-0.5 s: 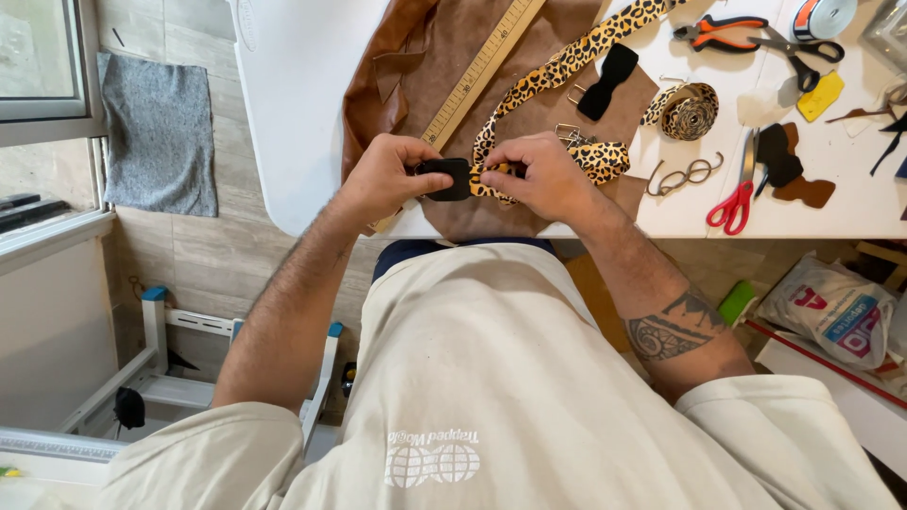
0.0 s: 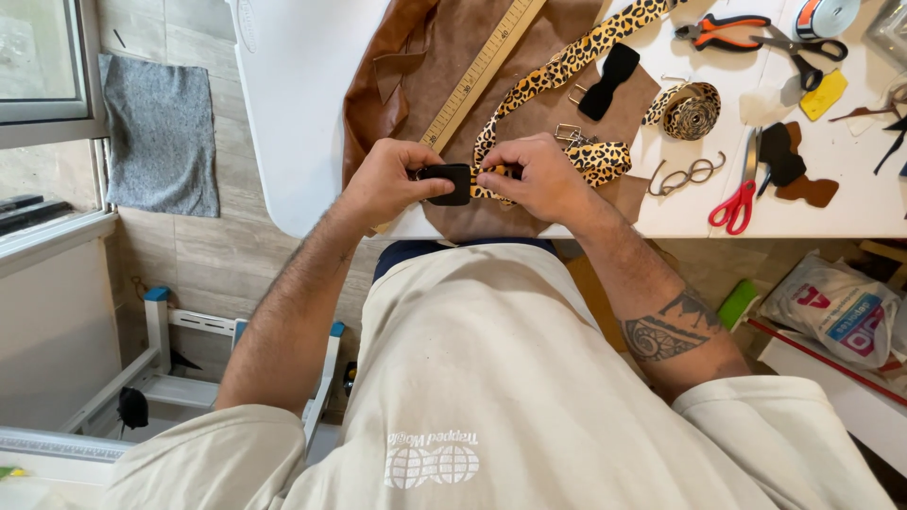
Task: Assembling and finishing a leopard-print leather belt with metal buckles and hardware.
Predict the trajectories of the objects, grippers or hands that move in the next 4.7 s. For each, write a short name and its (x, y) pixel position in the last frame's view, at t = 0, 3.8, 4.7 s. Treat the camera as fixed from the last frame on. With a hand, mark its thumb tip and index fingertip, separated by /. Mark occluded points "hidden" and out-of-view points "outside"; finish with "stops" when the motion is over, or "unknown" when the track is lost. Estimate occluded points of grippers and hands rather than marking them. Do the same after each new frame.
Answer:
long leopard-print strap: (531, 88) (387, 107) (529, 99)
black bow-shaped leather tab with metal loop: (446, 183) hidden (300, 122)
left hand: (448, 191)/(448, 177) (90, 226)/(20, 212) (379, 108)/(381, 70)
right hand: (485, 184)/(484, 177) (436, 151)/(428, 111) (556, 148)/(564, 80)

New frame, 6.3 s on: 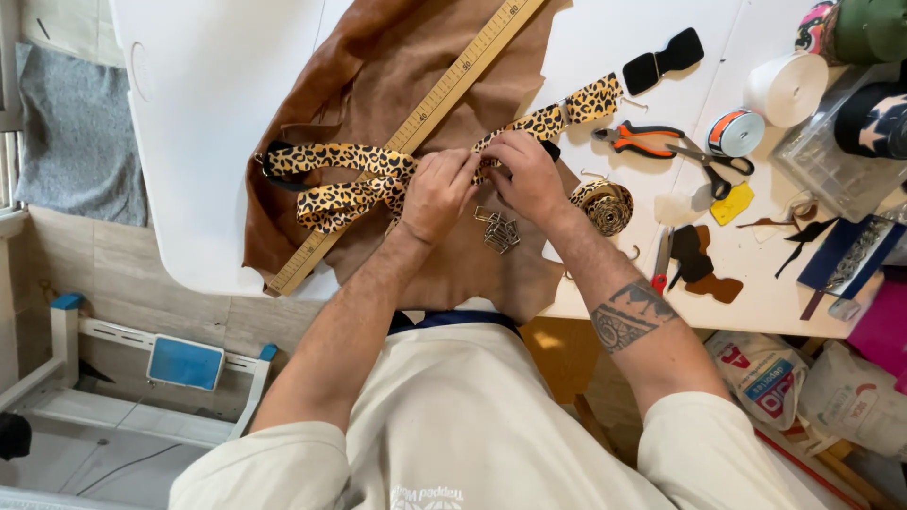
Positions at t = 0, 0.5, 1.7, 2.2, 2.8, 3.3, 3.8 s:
long leopard-print strap: (397, 170) (372, 179) (336, 200) (423, 274) (426, 320) (417, 369) (428, 389)
left hand: (483, 182)/(480, 150) (459, 209)/(455, 176) (440, 260)/(439, 224) (372, 286)/(378, 253) (396, 351)/(428, 317) (405, 357)/(414, 351) (411, 366)/(432, 367)
right hand: (488, 168)/(488, 155) (498, 189)/(506, 181) (466, 241)/(488, 240) (516, 295)/(531, 299) (451, 304)/(447, 269) (431, 369)/(435, 362) (449, 378)/(434, 359)

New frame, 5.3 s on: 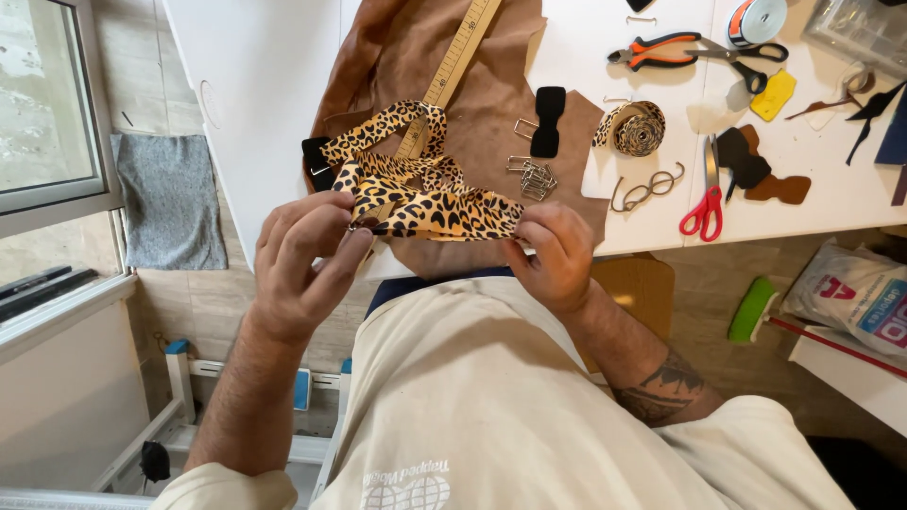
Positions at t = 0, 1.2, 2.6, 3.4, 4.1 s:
long leopard-print strap: (425, 205) (440, 193) (463, 217) (453, 211) (456, 190)
left hand: (355, 219)/(375, 233) (438, 256)/(455, 229) (418, 206)/(444, 195) (454, 231)/(465, 198) (423, 236)/(496, 102)
right hand: (499, 226)/(515, 228) (476, 185)/(472, 168) (488, 228)/(491, 218) (465, 211)/(464, 171) (517, 185)/(517, 167)

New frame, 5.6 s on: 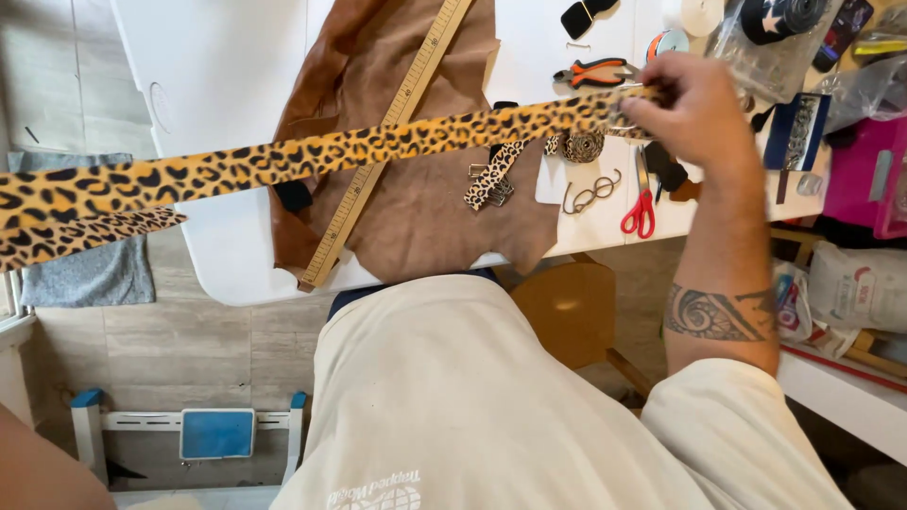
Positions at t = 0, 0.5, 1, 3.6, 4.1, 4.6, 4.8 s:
long leopard-print strap: (319, 153) (306, 217) (354, 174) (329, 259) (343, 225) (407, 172) (422, 150)
right hand: (625, 106)/(628, 88) (413, 198)/(416, 178) (560, 176)/(557, 170) (558, 129)/(554, 125) (578, 73)/(573, 66) outside outside

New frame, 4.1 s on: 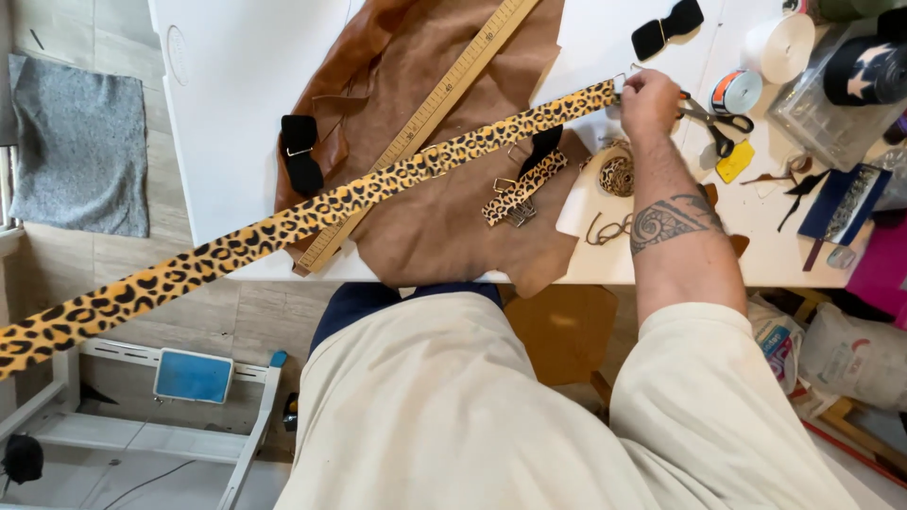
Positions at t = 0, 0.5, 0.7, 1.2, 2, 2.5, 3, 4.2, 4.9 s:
long leopard-print strap: (340, 203) (418, 170) (439, 153) (440, 157) (379, 188) (397, 180) (425, 168) (397, 181) (394, 170)
black bow-shaped leather tab with metal loop: (300, 153) (300, 153) (300, 153) (300, 153) (300, 153) (300, 153) (318, 152) (331, 216) (341, 233)
right hand: (629, 91)/(625, 80) (750, 7)/(737, 9) outside (306, 307)/(311, 296) (324, 344)/(323, 309) (334, 299)/(335, 302) (401, 282)/(401, 286) (362, 255)/(365, 248) (349, 246)/(348, 235)

